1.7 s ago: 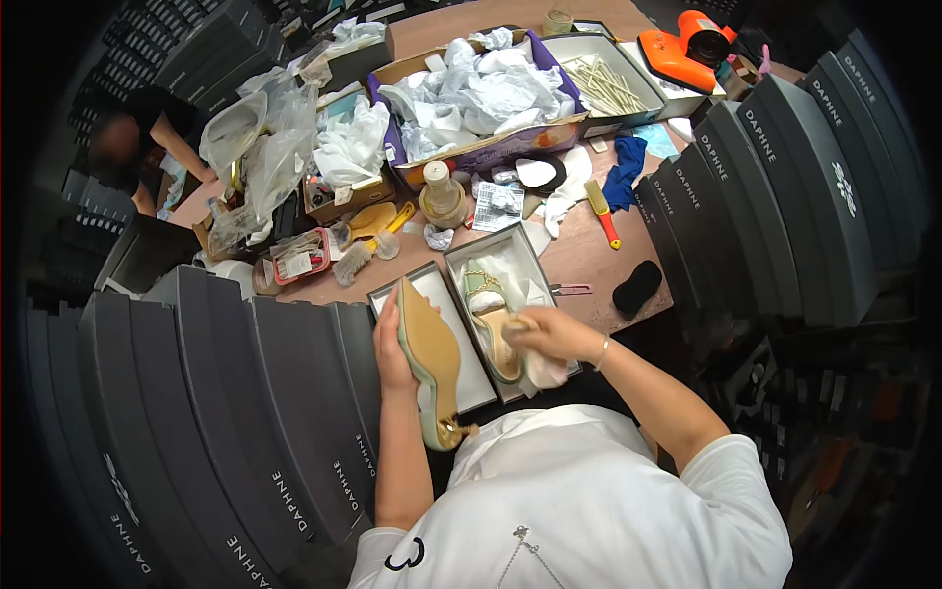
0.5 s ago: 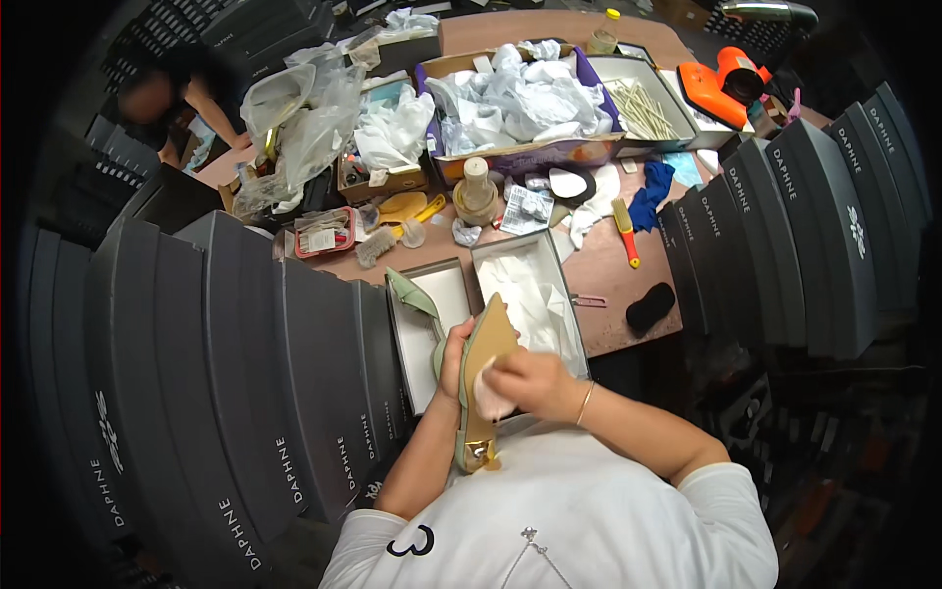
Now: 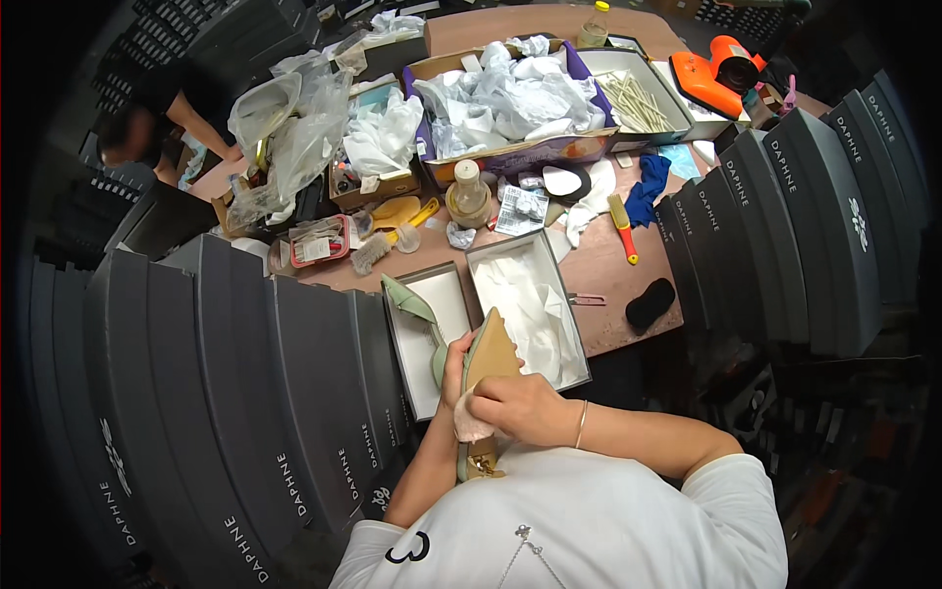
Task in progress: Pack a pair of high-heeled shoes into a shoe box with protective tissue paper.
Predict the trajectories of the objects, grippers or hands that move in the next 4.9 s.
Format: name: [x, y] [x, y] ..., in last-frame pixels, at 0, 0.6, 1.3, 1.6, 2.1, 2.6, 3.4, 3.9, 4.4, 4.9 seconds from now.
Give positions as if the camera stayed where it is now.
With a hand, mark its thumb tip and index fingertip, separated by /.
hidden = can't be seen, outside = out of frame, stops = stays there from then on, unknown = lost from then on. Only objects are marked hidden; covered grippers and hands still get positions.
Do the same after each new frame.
green high-heeled shoe: [428, 325] [428, 325] [428, 329] [432, 331] [445, 330] [442, 338] [457, 341] [426, 333] [428, 324] [428, 324]
green high-heeled shoe: [486, 386] [495, 392] [522, 319] [515, 299] [518, 318] [526, 330] [513, 329] [596, 281] [587, 256] [587, 256]
pinkish wiping cloth: [471, 420] [517, 323] [576, 230] stops
white shoe dust bag: [527, 306] [527, 306] [527, 306] [527, 306] [527, 306] [527, 306] [527, 306] [527, 306] [533, 309] [509, 302]
left hand: [468, 336]/[503, 326] [490, 328]/[528, 321] [446, 361]/[434, 347] [441, 364]/[438, 358] [432, 350]/[423, 346] [436, 367]/[449, 346] [451, 374]/[465, 354] [421, 355]/[418, 347] [552, 362]/[521, 315] [521, 341]/[490, 302]
right hand: [495, 393]/[491, 384] [544, 325]/[539, 309] [544, 343]/[534, 341] [536, 345]/[522, 335] [536, 366]/[532, 350] [541, 354]/[546, 320] [535, 365]/[539, 326] [610, 294]/[612, 268] [544, 269]/[542, 278] [563, 228]/[550, 231]

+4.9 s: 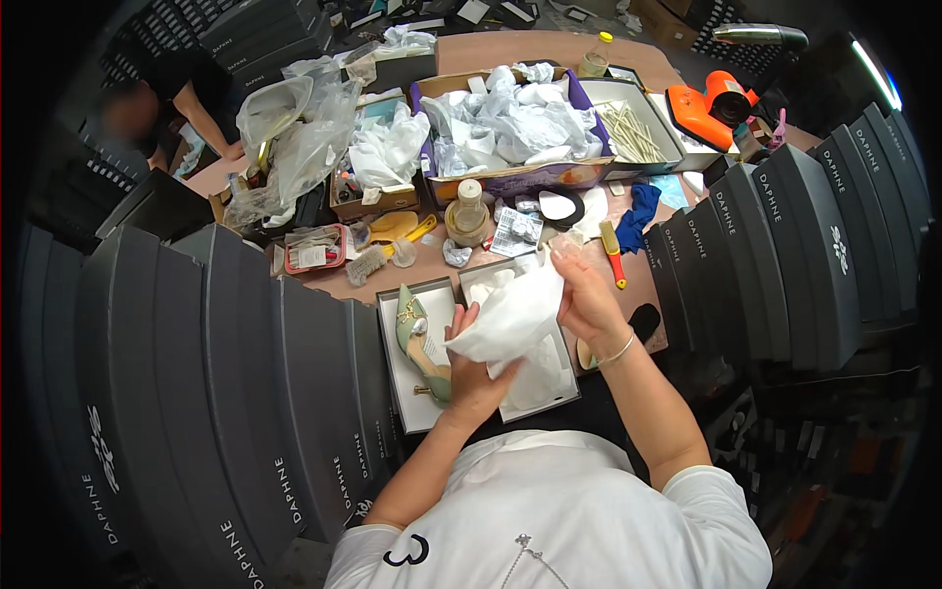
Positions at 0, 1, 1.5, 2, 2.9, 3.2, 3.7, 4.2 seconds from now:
green high-heeled shoe: [586, 350] [586, 350] [617, 314] [581, 329] [624, 281] [605, 333] [602, 329] hidden
white shoe dust bag: [511, 317] [494, 312] [524, 293] [535, 293] [613, 274] [578, 298] [588, 287] [609, 300]
left hand: [515, 356]/[487, 317] [429, 351]/[437, 324] [478, 286]/[479, 271] [511, 295]/[512, 284] [607, 364]/[622, 342] [517, 294]/[497, 277] [569, 360]/[572, 330] [606, 346]/[610, 339]
right hand: [561, 250]/[548, 253] [571, 360]/[570, 323] [639, 369]/[641, 353] [639, 338]/[601, 331] [619, 354]/[606, 340] [615, 380]/[603, 367] [610, 356]/[596, 335] [605, 351]/[601, 334]

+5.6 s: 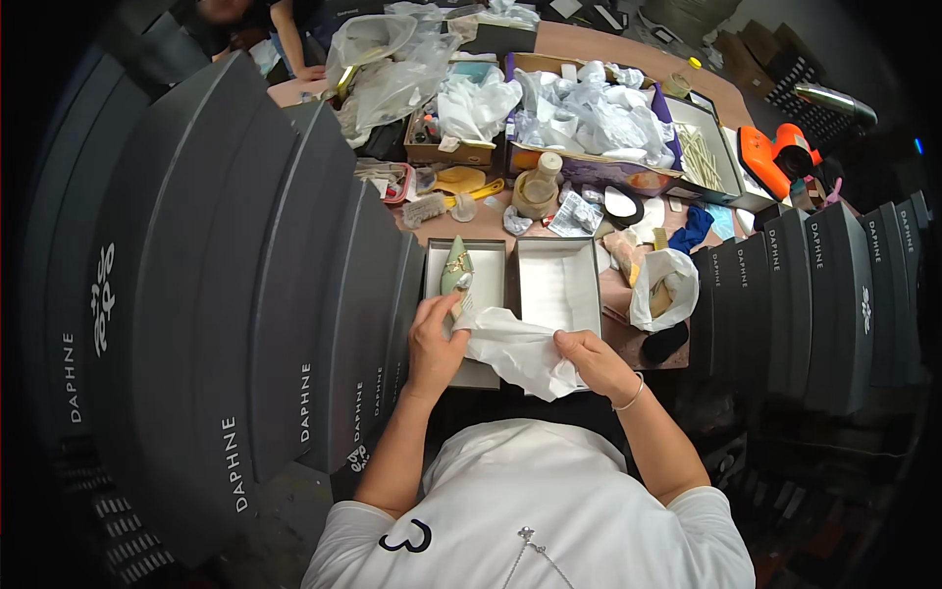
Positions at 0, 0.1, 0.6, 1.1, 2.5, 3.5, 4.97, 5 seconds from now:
green high-heeled shoe: [458, 280] [458, 280] [458, 280] [455, 304] [585, 333] hidden hidden hidden
white shoe dust bag: [515, 350] [503, 355] [480, 423] [498, 413] [579, 255] [555, 276] [544, 315] [552, 313]
translucent tissue paper liner: [556, 287] [556, 287] [556, 287] [556, 287] [556, 287] [556, 287] [473, 306] [473, 304]
left hand: [466, 329]/[460, 297] [474, 340]/[458, 295] [450, 425]/[455, 414] [446, 393]/[454, 373] [533, 299]/[553, 260] [486, 300]/[500, 294] [432, 303]/[424, 272] [440, 303]/[432, 266]
right hand: [553, 332]/[551, 368] [541, 338]/[542, 376] [493, 349]/[502, 333] [458, 361]/[454, 336] [652, 357]/[608, 344] [528, 347]/[539, 312] [538, 356]/[544, 341] [545, 353]/[549, 339]

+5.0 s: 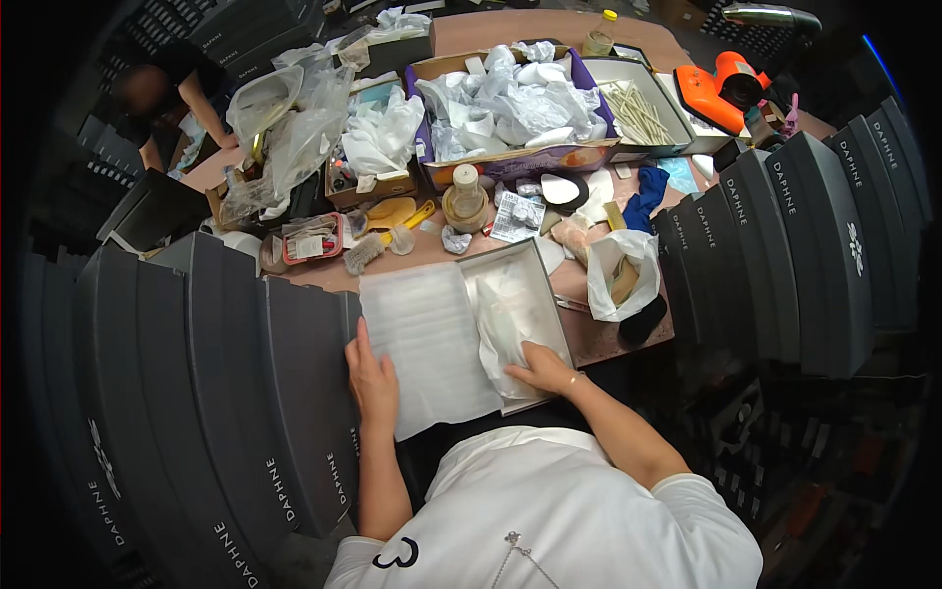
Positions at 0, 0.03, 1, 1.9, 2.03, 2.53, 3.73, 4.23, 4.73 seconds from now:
white shoe dust bag: [623, 274] [623, 274] [623, 274] [623, 274] [623, 274] [623, 274] [623, 274] [648, 255] [413, 363]
white shoe dust bag: [500, 336] [505, 335] [591, 317] [556, 326] [584, 335] [506, 337] hidden hidden hidden
translucent tissue paper liner: [424, 348] [422, 347] [482, 329] [476, 310] [446, 330] [470, 340] [524, 321] [527, 334] [527, 334]
left hand: [387, 352]/[370, 325] [393, 351]/[373, 320] [528, 359]/[490, 339] [542, 304]/[550, 299] [487, 338]/[486, 321] [450, 356]/[463, 349] [522, 375]/[518, 350] [540, 281]/[543, 274] [440, 347]/[459, 323]
right hand: [513, 369]/[517, 351] [518, 366]/[520, 349] [591, 356]/[584, 341] [562, 367]/[550, 352] [581, 346]/[574, 339] [506, 364]/[509, 355] [515, 285]/[512, 256] [679, 228]/[665, 203] [504, 430]/[479, 425]

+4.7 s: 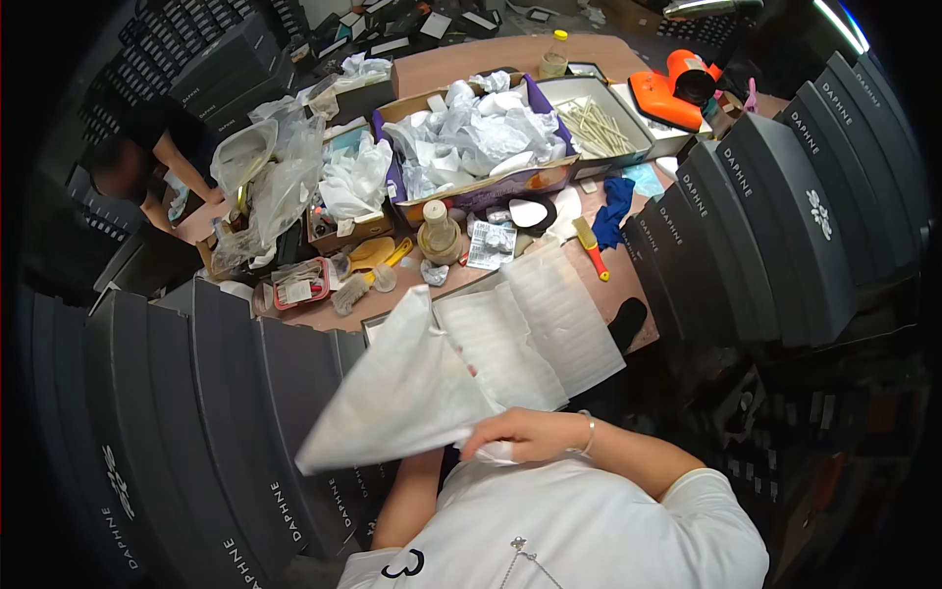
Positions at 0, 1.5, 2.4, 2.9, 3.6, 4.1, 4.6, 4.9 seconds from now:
dark grey shoe box base: [500, 350] [500, 350] [709, 254] [817, 227] hidden hidden hidden hidden
dark grey shoe box lid: [380, 331] [521, 330] [714, 230] [860, 210] hidden hidden hidden hidden
white foam insert: [524, 280] [524, 280] [524, 280] [534, 284] [442, 167] [451, 168] stops
left hand: [425, 372]/[442, 349] [487, 403]/[487, 390] [553, 385]/[564, 314] [547, 322]/[538, 291] [439, 186]/[439, 164] [489, 275]/[487, 269] [429, 336]/[410, 318] [431, 334]/[410, 316]
right hand: [492, 443]/[468, 440] [572, 325]/[556, 318] [810, 327]/[810, 261] [697, 376]/[701, 335] [548, 248]/[548, 233] [518, 230]/[515, 219] [460, 240]/[460, 235] [462, 238]/[458, 235]

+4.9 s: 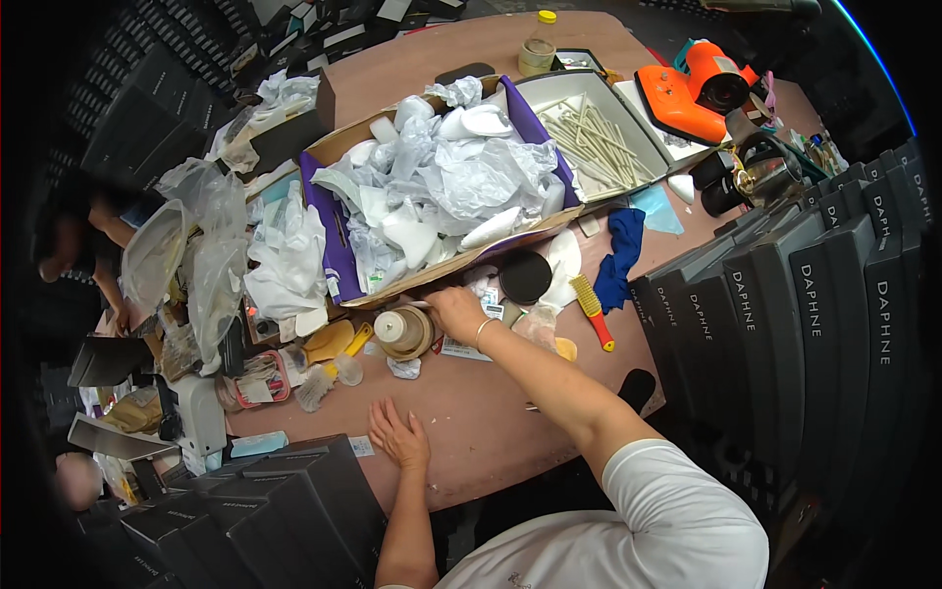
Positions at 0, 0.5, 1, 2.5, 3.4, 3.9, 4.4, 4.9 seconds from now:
closed dark grey shoe box: hidden hidden hidden outside outside outside outside [459, 463]
white foam strip: [424, 303] [353, 252] hidden hidden hidden hidden hidden hidden
flat white foam insert: [564, 253] [564, 253] [572, 246] [391, 224] hidden hidden hidden hidden
left hand: [412, 415]/[386, 399] [414, 413]/[390, 398] [412, 416]/[387, 400] [426, 366]/[403, 354] [437, 491]/[417, 477] unknown
right hand: [433, 310]/[428, 304] [411, 249]/[390, 234] [570, 251]/[581, 234] [499, 361]/[492, 339] [382, 296]/[342, 244] outside outside [511, 493]/[504, 452]

